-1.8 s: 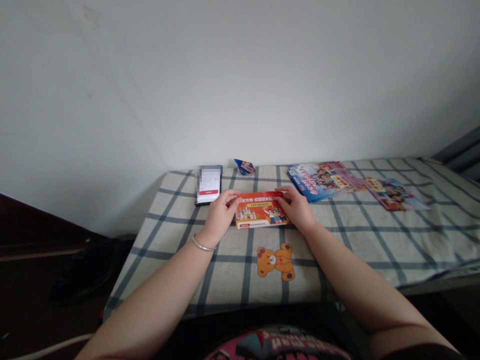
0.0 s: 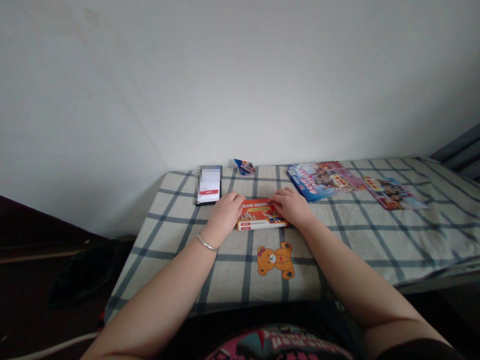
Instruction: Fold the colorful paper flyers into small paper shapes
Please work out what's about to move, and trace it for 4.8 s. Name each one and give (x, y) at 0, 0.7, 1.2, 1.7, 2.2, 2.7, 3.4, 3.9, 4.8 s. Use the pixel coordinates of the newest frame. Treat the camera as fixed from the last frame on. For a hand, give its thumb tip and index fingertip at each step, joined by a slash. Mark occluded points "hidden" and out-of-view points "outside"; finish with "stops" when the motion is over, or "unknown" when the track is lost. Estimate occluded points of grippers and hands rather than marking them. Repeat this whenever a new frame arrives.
left hand: (241, 205)/(246, 204) (246, 210)/(248, 209) (255, 219)/(249, 211) (258, 220)/(249, 210) (261, 226)/(250, 207) (263, 230)/(251, 207) (253, 232)/(251, 204) (249, 233)/(251, 203) (241, 233)/(248, 208)
right hand: (274, 203)/(268, 205) (269, 208)/(271, 206) (263, 215)/(270, 206) (263, 217)/(270, 206) (262, 223)/(270, 206) (263, 226)/(270, 205) (271, 231)/(269, 203) (275, 229)/(269, 201) (281, 230)/(271, 205)

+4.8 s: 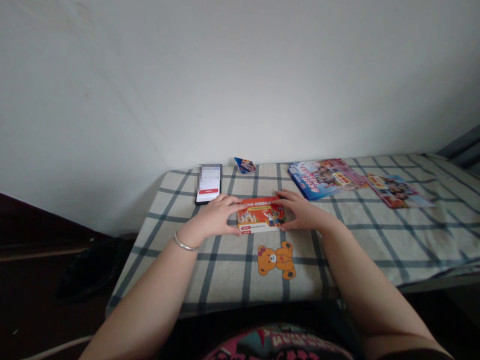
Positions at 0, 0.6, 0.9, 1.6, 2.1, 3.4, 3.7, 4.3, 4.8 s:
red-orange paper flyer with white back: (261, 215) (259, 214) (260, 214) (261, 214) (263, 210) (256, 197) (259, 198) (260, 201) (265, 211)
left hand: (241, 232)/(247, 207) (259, 231)/(252, 206) (264, 229)/(255, 205) (257, 232)/(259, 208) (259, 230)/(261, 225) (246, 210)/(248, 210) (248, 211)/(253, 209) (248, 213)/(250, 213) (256, 225)/(259, 222)
right hand: (281, 229)/(271, 203) (265, 230)/(263, 200) (264, 229)/(260, 200) (270, 232)/(265, 199) (267, 223)/(266, 196) (272, 211)/(269, 212) (272, 214)/(270, 216) (270, 214)/(269, 215) (273, 209)/(273, 209)

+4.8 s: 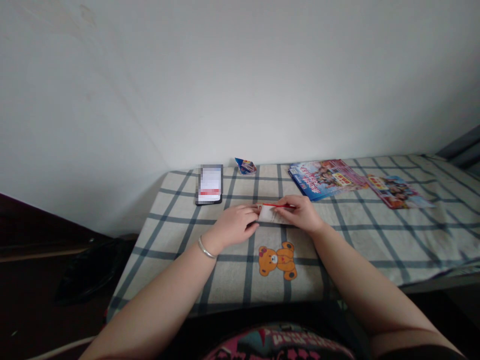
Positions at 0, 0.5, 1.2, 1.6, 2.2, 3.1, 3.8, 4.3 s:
left hand: (258, 225)/(260, 223) (257, 223)/(256, 226) (259, 218)/(255, 223) (257, 215)/(257, 209) (251, 214)/(255, 212) (249, 205)/(252, 203) (248, 200)/(251, 199) (251, 203)/(253, 199)
right hand: (275, 210)/(275, 210) (272, 206)/(274, 207) (271, 205)/(274, 205) (270, 205)/(274, 205) (269, 205)/(272, 206) (263, 210)/(266, 208) (262, 208)/(264, 209) (264, 207)/(263, 205)

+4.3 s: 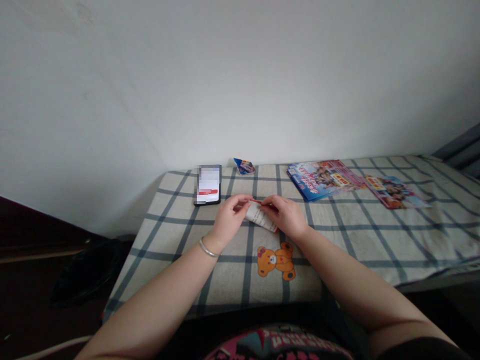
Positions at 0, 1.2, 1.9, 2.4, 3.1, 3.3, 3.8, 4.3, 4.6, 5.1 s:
red-orange paper flyer with white back: (258, 215) (255, 207) (257, 208) (260, 209) (257, 210) (257, 210) (262, 205) (263, 204) (264, 206) (259, 209)
left hand: (249, 204)/(251, 200) (240, 197)/(243, 195) (242, 198)/(242, 197) (246, 202)/(248, 201) (251, 207)/(254, 207) (252, 207)/(254, 205) (252, 206)/(251, 206) (256, 210)/(254, 214) (258, 215)/(258, 217) (252, 207)/(254, 204)
right hand: (262, 207)/(262, 206) (266, 203)/(266, 198) (268, 202)/(268, 198) (274, 197)/(276, 200) (263, 205)/(262, 205) (263, 205)/(261, 206) (272, 200)/(270, 201) (275, 199)/(273, 200) (272, 198)/(272, 200) (268, 203)/(266, 205)

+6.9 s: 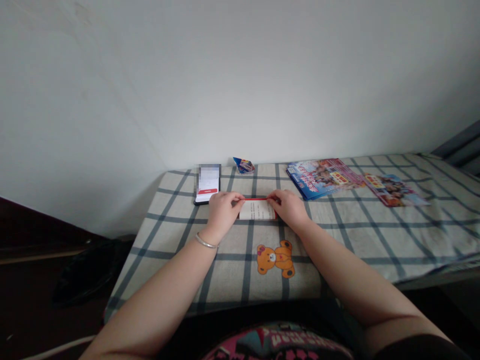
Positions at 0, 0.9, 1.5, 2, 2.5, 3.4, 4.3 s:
left hand: (242, 201)/(243, 200) (243, 203)/(243, 204) (244, 202)/(244, 204) (246, 206)/(245, 207) (247, 209)/(246, 208) (253, 211)/(249, 210) (245, 216)/(249, 205)
right hand: (269, 200)/(269, 200) (269, 201)/(268, 202) (268, 202)/(266, 202) (267, 209)/(266, 203) stops

